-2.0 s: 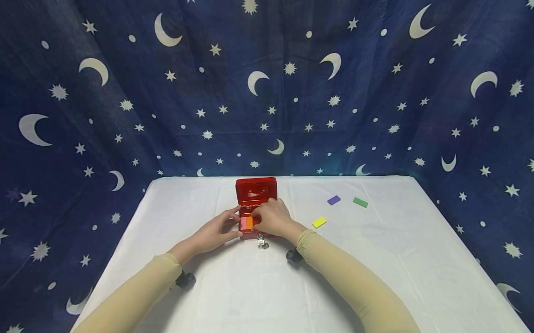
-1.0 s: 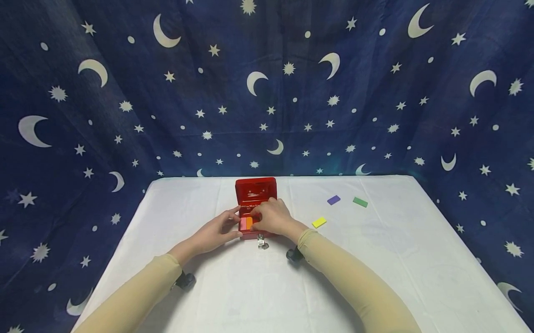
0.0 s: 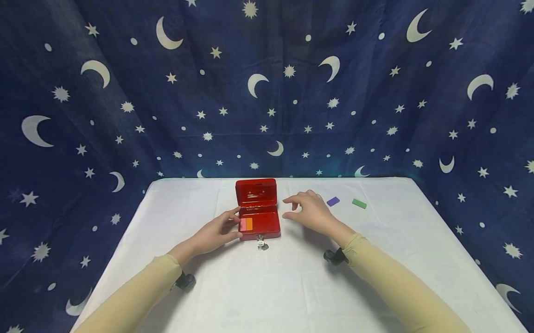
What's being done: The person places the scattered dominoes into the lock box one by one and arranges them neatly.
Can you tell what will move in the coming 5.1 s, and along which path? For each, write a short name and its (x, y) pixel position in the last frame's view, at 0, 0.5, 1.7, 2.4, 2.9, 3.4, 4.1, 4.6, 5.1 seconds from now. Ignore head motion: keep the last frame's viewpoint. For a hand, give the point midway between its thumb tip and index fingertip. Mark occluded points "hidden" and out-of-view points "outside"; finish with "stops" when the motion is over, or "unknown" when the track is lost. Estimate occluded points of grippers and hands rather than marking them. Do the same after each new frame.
right hand: (285, 210) (303, 217) (323, 225) stops

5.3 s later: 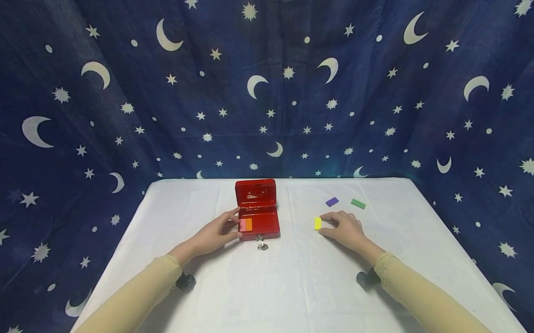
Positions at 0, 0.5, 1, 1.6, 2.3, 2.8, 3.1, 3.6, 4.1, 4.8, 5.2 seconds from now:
yellow domino: (318, 223) (317, 223) (317, 223) (318, 221) (305, 214) (288, 214) (280, 215) (269, 215) (261, 217) (255, 220) (254, 221)
right hand: (323, 226) (323, 226) (323, 226) (322, 223) (309, 216) (292, 217) (284, 217) (273, 217) (265, 219) (259, 222) (258, 223)

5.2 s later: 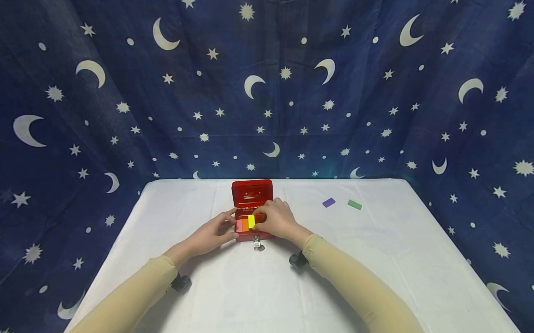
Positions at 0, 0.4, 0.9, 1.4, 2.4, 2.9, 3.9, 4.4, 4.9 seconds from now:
right hand: (255, 224) (255, 225) (256, 226) (256, 226) (255, 227) (255, 227) (262, 220) (282, 214) (309, 203)

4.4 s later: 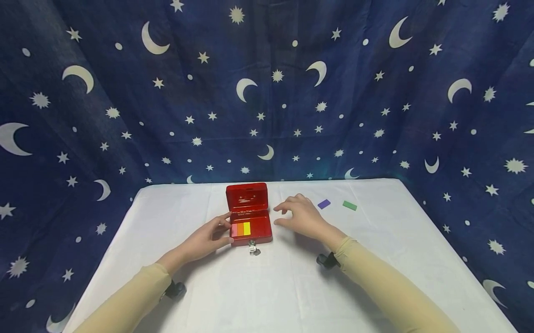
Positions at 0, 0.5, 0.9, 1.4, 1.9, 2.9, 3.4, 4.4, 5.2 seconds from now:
right hand: (276, 217) (304, 205) (319, 204) (329, 205) stops

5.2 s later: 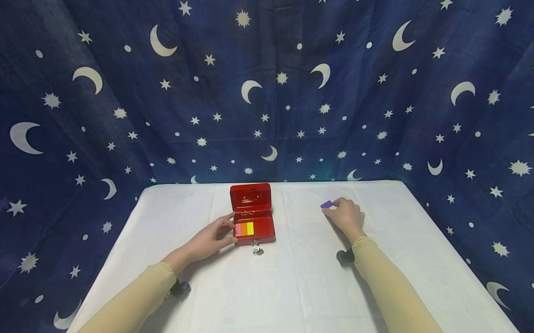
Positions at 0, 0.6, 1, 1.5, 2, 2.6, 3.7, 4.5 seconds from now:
purple domino: (326, 204) (327, 205) (327, 204) (326, 205) (314, 203) (292, 207) (263, 220) (257, 225)
right hand: (333, 208) (333, 208) (333, 207) (332, 208) (320, 207) (298, 210) (266, 223) (260, 227)

